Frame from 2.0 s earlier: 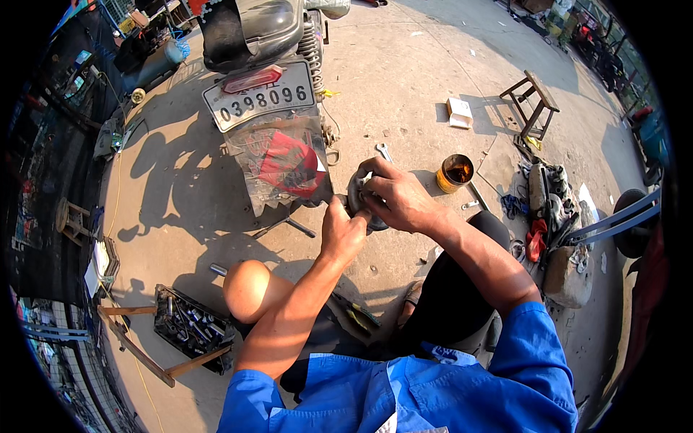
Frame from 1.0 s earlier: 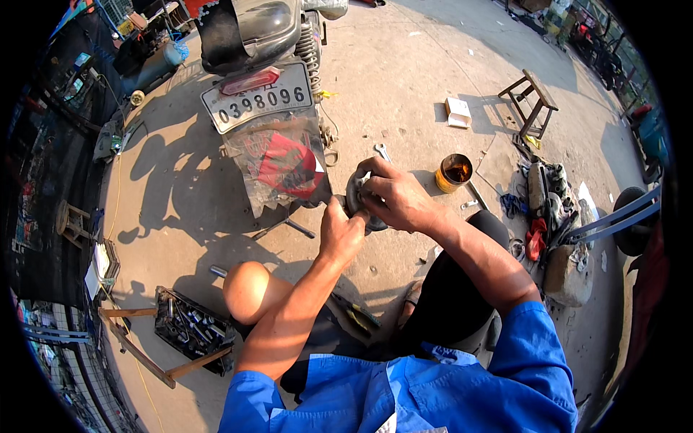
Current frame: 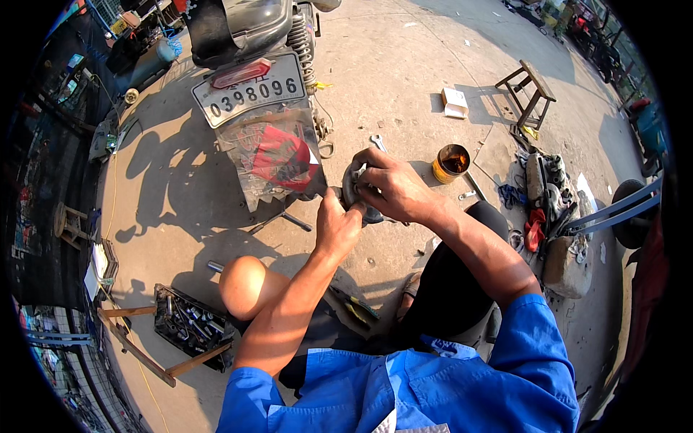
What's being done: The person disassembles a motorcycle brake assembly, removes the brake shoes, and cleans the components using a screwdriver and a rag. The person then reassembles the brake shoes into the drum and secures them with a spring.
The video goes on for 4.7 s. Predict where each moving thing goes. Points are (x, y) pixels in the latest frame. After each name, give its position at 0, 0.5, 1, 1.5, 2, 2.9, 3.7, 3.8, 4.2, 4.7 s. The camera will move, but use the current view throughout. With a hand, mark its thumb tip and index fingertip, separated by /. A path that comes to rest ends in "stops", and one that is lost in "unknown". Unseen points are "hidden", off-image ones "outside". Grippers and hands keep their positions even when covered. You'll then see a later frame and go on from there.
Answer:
small dirty rag: (358, 175) (359, 175) (359, 173) (359, 177) (495, 110) hidden hidden hidden hidden hidden
short black socket: hidden hidden hidden (414, 177) (414, 177) (414, 177) (417, 185) (420, 191) (427, 188) (383, 178)
left hand: (363, 202)/(352, 193) (363, 203)/(354, 194) (361, 203)/(355, 195) (359, 201)/(351, 195) (349, 199)/(347, 189) (343, 204)/(339, 192) (347, 201)/(344, 191) (347, 201)/(345, 191) (351, 201)/(346, 189) (355, 199)/(351, 197)
right hand: (365, 193)/(365, 184) (365, 193)/(365, 184) (364, 192)/(364, 184) (362, 191)/(362, 181) (480, 115)/(480, 117) (454, 214)/(455, 212) (414, 203)/(409, 198) (415, 205)/(412, 201) (421, 185)/(421, 187) (384, 184)/(378, 169)

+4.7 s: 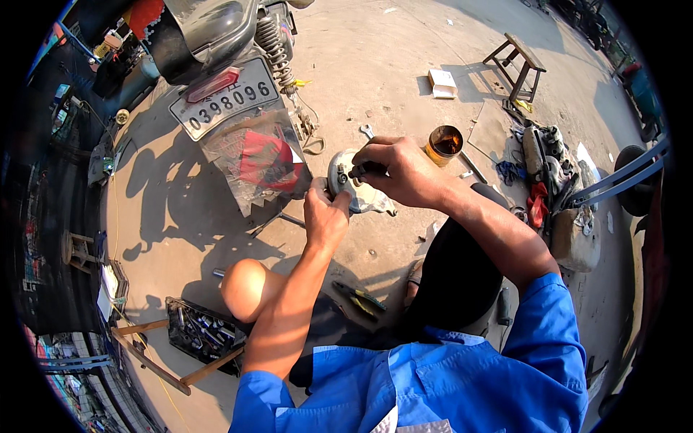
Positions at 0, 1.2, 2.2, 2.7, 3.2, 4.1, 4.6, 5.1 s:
round metal drum brake plate: (353, 184) (361, 161) (358, 178) (356, 178) (353, 179) (354, 177) stops
short black socket: (358, 171) (348, 183) stops
left hand: (344, 193)/(340, 191) (361, 182)/(350, 173) (354, 190)/(345, 186) stops
right hand: (369, 175)/(360, 161) (369, 159)/(383, 166) (357, 171)/(378, 185) (361, 177)/(379, 183) (357, 184)/(377, 185) (362, 167)/(371, 197) (356, 178)/(370, 191) (355, 183)/(374, 182)

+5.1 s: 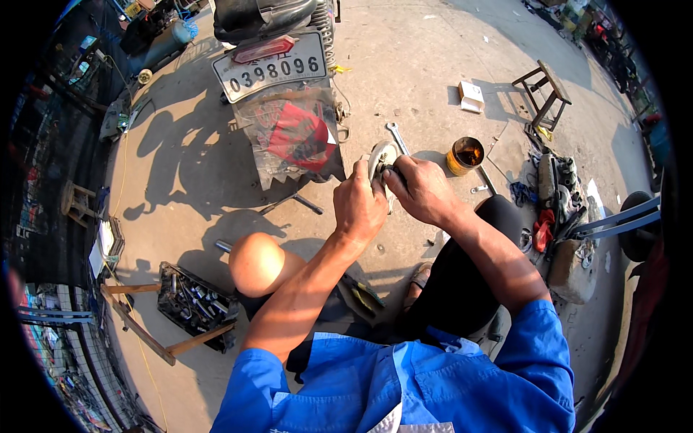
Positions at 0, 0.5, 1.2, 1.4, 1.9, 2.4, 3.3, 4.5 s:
right hand: (386, 173)/(403, 176) (386, 170)/(398, 178) (387, 169)/(401, 182) (386, 174)/(401, 181) (383, 171)/(400, 176) (392, 160)/(395, 189) (388, 163)/(396, 185) (390, 161)/(391, 184)

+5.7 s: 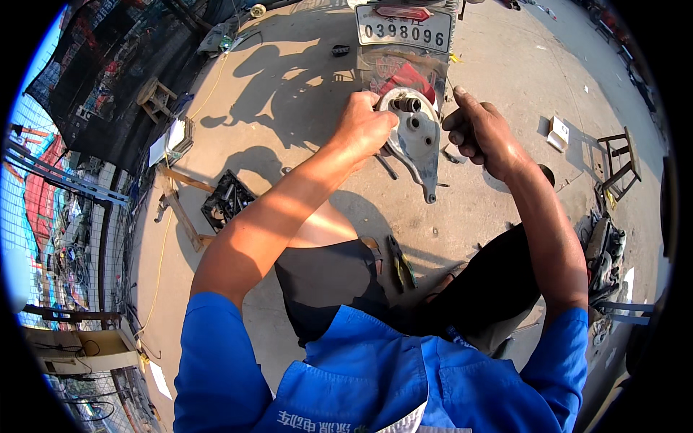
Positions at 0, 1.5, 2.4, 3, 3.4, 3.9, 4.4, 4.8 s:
round metal drum brake plate: (413, 132) (325, 254) (317, 238) (303, 178) (341, 142) (403, 134) (469, 157) (475, 173)
short black socket: (409, 105) (312, 252) (310, 235) (293, 174) (321, 130) (384, 110) (464, 127) (475, 146)
steel sliding T-handle wrench: hidden (251, 224) (230, 154) (337, 114) (433, 137) (491, 149) (511, 140) (504, 151)
left hand: (391, 118)/(396, 116) (310, 261)/(311, 261) (303, 246)/(303, 242) (285, 186)/(287, 179) (316, 143)/(321, 136) (374, 122)/(381, 114) (451, 140)/(461, 136) (460, 153)/(467, 154)
right hand: (459, 87)/(449, 130) (248, 226)/(250, 227) (225, 160)/(237, 156) (318, 81)/(326, 85) (427, 82)/(414, 96) (473, 108)/(469, 119) (516, 128)/(509, 138) (506, 146)/(503, 153)

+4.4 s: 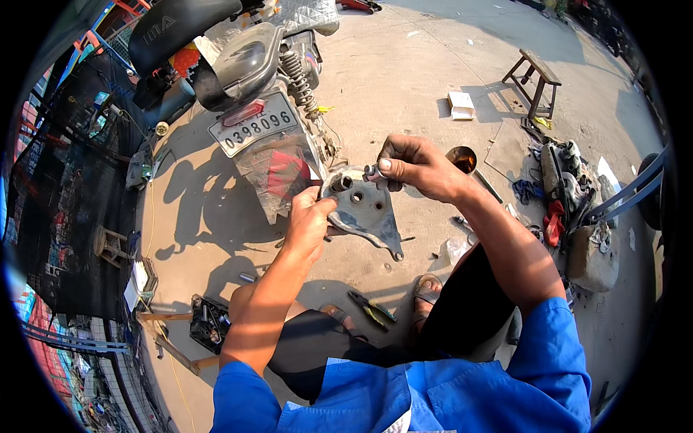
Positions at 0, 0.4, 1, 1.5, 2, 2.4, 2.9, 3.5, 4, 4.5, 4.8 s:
round metal drum brake plate: (361, 206) (376, 214) (360, 225) (353, 224) (352, 226) (351, 226) (351, 225) (349, 224) (347, 223) (340, 219) (339, 216)
short black socket: (343, 183) (363, 191) (337, 204) (331, 202) (336, 202) (334, 202) (335, 202) (335, 201) (335, 200) (326, 196) (321, 193)
steel sliding T-handle wrench: (382, 174) (382, 186) (353, 200) (342, 196) (348, 197) (346, 199) (347, 197) (350, 198) (347, 197) (338, 191) (334, 189)
left hand: (337, 201)/(345, 192) (353, 206)/(361, 201) (339, 216)/(342, 216) (333, 216)/(333, 217) (334, 215)/(334, 217) (333, 214)/(333, 215) (335, 211)/(331, 213) (330, 207)/(328, 208) (330, 204)/(328, 208) (321, 199)/(322, 203) (317, 198)/(320, 199)
right hand: (379, 164)/(381, 172) (381, 182)/(387, 185) (355, 201)/(363, 196) (342, 196)/(351, 195) (347, 195)/(357, 198) (345, 198)/(349, 199) (348, 197)/(350, 198) (351, 199)/(352, 198) (347, 194)/(353, 200) (338, 183)/(342, 202) (337, 178)/(335, 199)

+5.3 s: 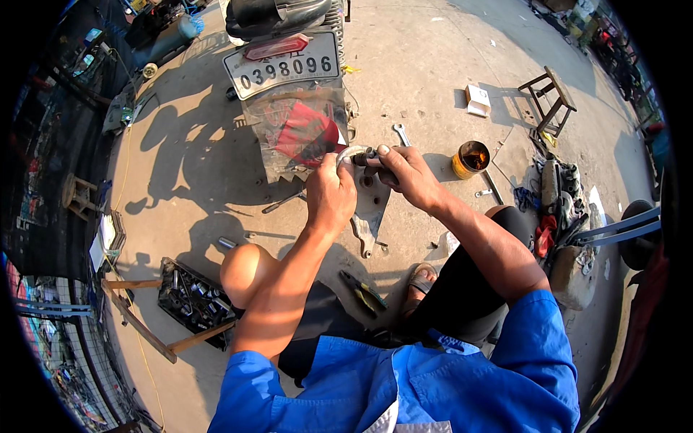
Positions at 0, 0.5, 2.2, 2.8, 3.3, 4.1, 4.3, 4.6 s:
round metal drum brake plate: (366, 189) (357, 186) (374, 156) (370, 156) stops
short black socket: (361, 159) (390, 154) (392, 272) stops
steel sliding T-handle wrench: (376, 159) (422, 176) (392, 239) stops
left hand: (344, 162)/(344, 163) (337, 159)/(334, 165) (336, 153)/(338, 160) (359, 164)/(361, 158) (360, 164)/(353, 164) (359, 163)/(338, 175) (357, 163)/(337, 174) (356, 163)/(346, 170)
right hand: (377, 147)/(367, 169) (400, 140)/(400, 165) (398, 196)/(376, 190) (396, 175)/(386, 176) stops

